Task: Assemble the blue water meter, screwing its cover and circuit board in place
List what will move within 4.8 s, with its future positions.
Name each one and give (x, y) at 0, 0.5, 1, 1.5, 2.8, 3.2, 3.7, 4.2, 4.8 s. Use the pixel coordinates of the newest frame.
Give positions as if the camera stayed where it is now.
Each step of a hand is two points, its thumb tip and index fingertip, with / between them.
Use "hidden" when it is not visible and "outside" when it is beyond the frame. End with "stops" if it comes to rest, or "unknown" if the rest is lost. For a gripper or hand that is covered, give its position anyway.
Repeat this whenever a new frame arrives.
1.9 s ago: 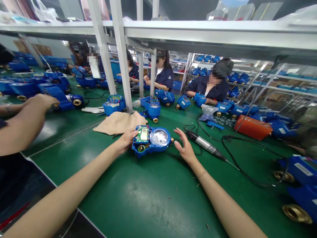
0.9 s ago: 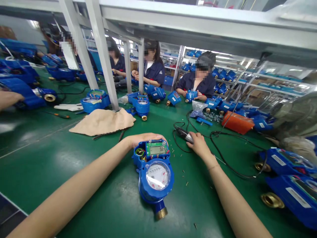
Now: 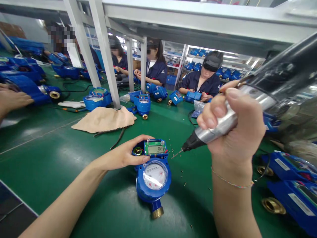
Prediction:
blue water meter: (153, 172) (152, 170) (152, 170) (152, 170) (144, 165) (144, 165) (145, 167) (150, 169) (150, 171)
black and silver electric screwdriver: (245, 102) (209, 93) (210, 94) (224, 96) (177, 80) (186, 80) (181, 128) (178, 140) (182, 143)
left hand: (150, 159)/(155, 140) (151, 156)/(155, 140) (151, 157)/(154, 140) (150, 157)/(154, 138) (145, 152)/(145, 139) (144, 154)/(146, 137) (139, 136)/(143, 138) (143, 136)/(144, 140) (143, 136)/(146, 141)
right hand: (232, 88)/(231, 93) (184, 88)/(184, 96) (175, 97)/(185, 105) (194, 89)/(199, 87) (123, 75)/(133, 82) (137, 68)/(140, 73) (166, 128)/(169, 125) (170, 140)/(169, 134) (158, 156)/(159, 140)

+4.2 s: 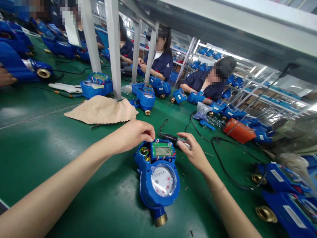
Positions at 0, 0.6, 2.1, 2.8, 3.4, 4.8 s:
blue water meter: (158, 175) (159, 178) (160, 165) (159, 166) (161, 168) (166, 168)
left hand: (151, 137)/(152, 141) (152, 138)/(154, 143) (164, 177)/(161, 152) (156, 176)/(160, 153) (160, 174)/(160, 154) (163, 182)/(161, 152)
right hand: (177, 143)/(176, 136) (168, 161)/(168, 143) (167, 171)/(163, 148) (168, 172)/(164, 148) (167, 176)/(166, 148) (172, 180)/(169, 147)

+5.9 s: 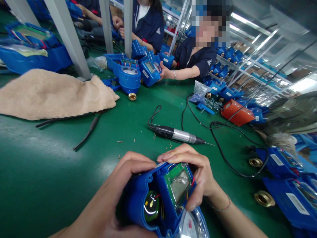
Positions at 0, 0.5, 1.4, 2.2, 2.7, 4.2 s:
blue water meter: (166, 205) (166, 206) (173, 207) outside outside outside
left hand: outside/(156, 172) (161, 234)/(153, 167) outside/(160, 164) outside/(174, 235) outside outside
right hand: (186, 227)/(169, 162) (180, 218)/(169, 159) (183, 213)/(165, 162) unknown

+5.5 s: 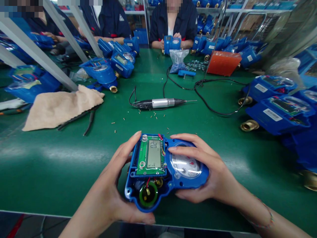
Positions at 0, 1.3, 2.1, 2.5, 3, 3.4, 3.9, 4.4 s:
blue water meter: (164, 169) (164, 169) (162, 172) (162, 172) (162, 166) (160, 175) (172, 198) (171, 210)
left hand: (157, 216)/(137, 136) (150, 219)/(134, 135) (149, 216)/(131, 138) (147, 215)/(131, 138) (148, 200)/(134, 137) (150, 187)/(133, 149) (143, 183)/(138, 145) (119, 184)/(121, 154)
right hand: (177, 194)/(171, 151) (177, 190)/(171, 151) (174, 195)/(169, 158) (174, 196)/(169, 159) (172, 194)/(168, 153) (170, 200)/(169, 160) outside/(182, 191) (173, 189)/(164, 138)

